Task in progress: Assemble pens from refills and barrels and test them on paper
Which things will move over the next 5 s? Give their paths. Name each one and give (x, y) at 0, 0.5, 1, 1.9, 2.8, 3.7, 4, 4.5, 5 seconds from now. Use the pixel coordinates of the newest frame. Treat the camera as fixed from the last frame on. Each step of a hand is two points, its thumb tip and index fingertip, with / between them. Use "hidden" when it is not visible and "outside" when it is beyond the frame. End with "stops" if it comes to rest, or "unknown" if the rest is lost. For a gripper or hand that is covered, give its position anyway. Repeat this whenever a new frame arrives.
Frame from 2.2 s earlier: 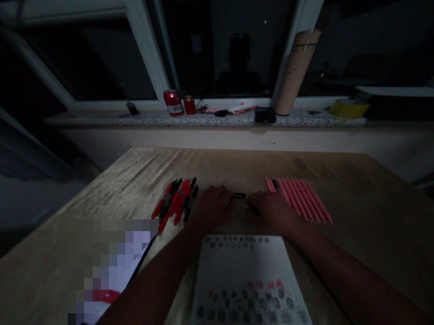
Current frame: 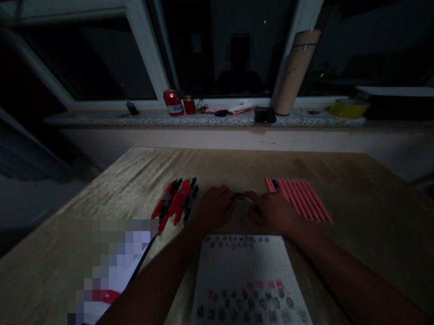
right hand: (252, 209)/(243, 195) (253, 210)/(241, 195) (249, 208)/(245, 206) (249, 207)/(244, 205) stops

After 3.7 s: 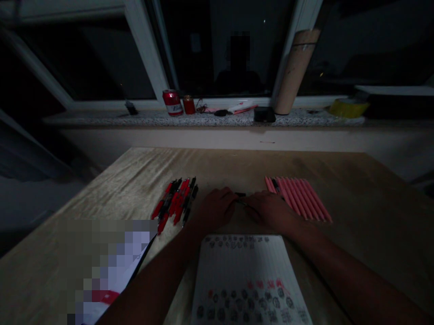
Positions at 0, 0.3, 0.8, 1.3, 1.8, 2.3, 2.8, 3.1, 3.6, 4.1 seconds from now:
black pen barrel: (249, 207) (248, 206) (248, 208) (248, 207) (251, 202) (250, 197) (251, 199) stops
left hand: (234, 204)/(239, 201) (234, 205)/(239, 202) (235, 204)/(239, 203) (237, 203)/(238, 203) (235, 201)/(238, 192) (237, 203)/(239, 192) (239, 205)/(242, 194) (236, 202)/(239, 195) stops
right hand: (247, 208)/(241, 203) (247, 208)/(240, 203) (247, 208)/(241, 205) (248, 210)/(241, 205) (248, 206)/(243, 200) (248, 199)/(244, 194) (248, 201)/(242, 196) (247, 202)/(242, 196) (247, 199)/(242, 193) (247, 198)/(244, 193)

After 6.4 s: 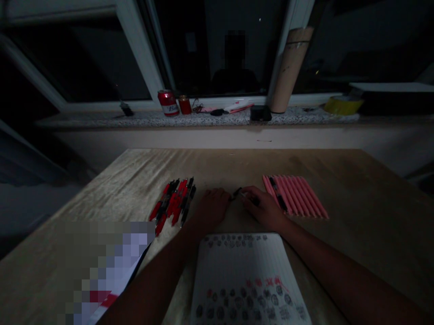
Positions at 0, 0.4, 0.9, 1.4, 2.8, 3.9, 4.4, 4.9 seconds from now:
thin pen refill: (232, 201) (235, 206) (235, 212) (229, 216) (228, 216) (230, 215) (238, 200) (236, 188)
left hand: (228, 202)/(229, 202) (226, 204)/(228, 204) (228, 212)/(226, 210) (226, 216)/(226, 213) (225, 215)/(225, 211) (230, 219)/(227, 212) (230, 203)/(230, 201) (228, 191)/(227, 191)
right hand: (243, 199)/(240, 195) (243, 199)/(240, 194) (244, 198)/(241, 194) (243, 198)/(241, 194) (254, 190)/(248, 184) (254, 190)/(250, 184) (251, 191)/(246, 189) (251, 193)/(247, 187)

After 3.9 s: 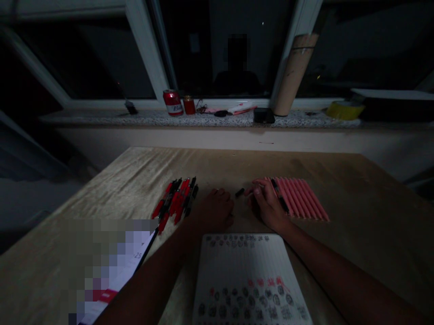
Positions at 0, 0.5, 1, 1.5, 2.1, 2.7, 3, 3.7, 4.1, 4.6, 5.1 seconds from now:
thin pen refill: (232, 215) (240, 201) (239, 188) (240, 192) (240, 186) (259, 179) (260, 179) (254, 181) (254, 180) (250, 180) (250, 179)
left hand: (232, 219)/(229, 211) (232, 203)/(233, 201) (231, 190)/(230, 191) (233, 192)/(230, 193) (236, 194)/(234, 179) (214, 199)/(219, 198) (220, 206)/(221, 208) (217, 211)/(216, 211) (221, 202)/(224, 203) (226, 192)/(229, 193) (216, 200)/(218, 197)
right hand: (257, 191)/(252, 185) (253, 192)/(249, 190) (254, 193)/(249, 188) (251, 197)/(244, 191) (250, 197)/(244, 191) (256, 192)/(256, 184) (257, 192)/(255, 185) (253, 195)/(251, 187) stops

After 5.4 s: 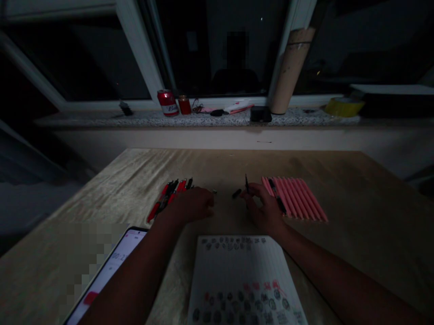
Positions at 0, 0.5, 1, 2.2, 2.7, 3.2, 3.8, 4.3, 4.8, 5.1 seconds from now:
black pen barrel: (248, 195) (251, 201) (251, 200) (249, 205) (252, 204) (250, 201) (251, 200) (249, 203) (247, 202) (245, 204)
thin pen refill: (246, 181) (235, 187) (235, 187) (235, 195) (235, 195) (232, 190) (230, 192) stops
left hand: (209, 211)/(210, 207) (215, 194)/(217, 190) (212, 180)/(214, 178) (232, 195)/(232, 193) (233, 194)/(234, 192) (236, 195)/(237, 195) stops
right hand: (248, 197)/(246, 188) (245, 200)/(238, 191) (246, 200)/(239, 190) (241, 205)/(240, 196) (242, 204)/(243, 197) (242, 203)/(242, 196) (243, 201)/(240, 198) (242, 201)/(238, 203) (242, 200)/(239, 205) (238, 204)/(241, 200)

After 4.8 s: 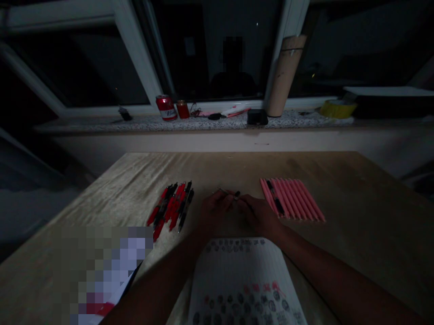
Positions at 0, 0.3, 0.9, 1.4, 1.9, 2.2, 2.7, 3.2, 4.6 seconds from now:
thin pen refill: (227, 193) (227, 193) (227, 192) (226, 192) (227, 192) (226, 192) (227, 192) (228, 193) (239, 182)
left hand: (231, 196)/(234, 197) (232, 197)/(235, 199) (233, 197)/(235, 199) (233, 197)/(235, 201) (233, 198)/(235, 200) (232, 197)/(235, 201) (233, 198)/(236, 200) (235, 199)/(237, 202) (238, 206)/(241, 199)
right hand: (240, 202)/(238, 207) (237, 206)/(240, 202) (236, 207)/(239, 205) (238, 204)/(234, 202) (239, 204)/(235, 209) (235, 208)/(237, 204) (236, 207)/(234, 204) (237, 208)/(234, 206) (243, 200)/(241, 196)

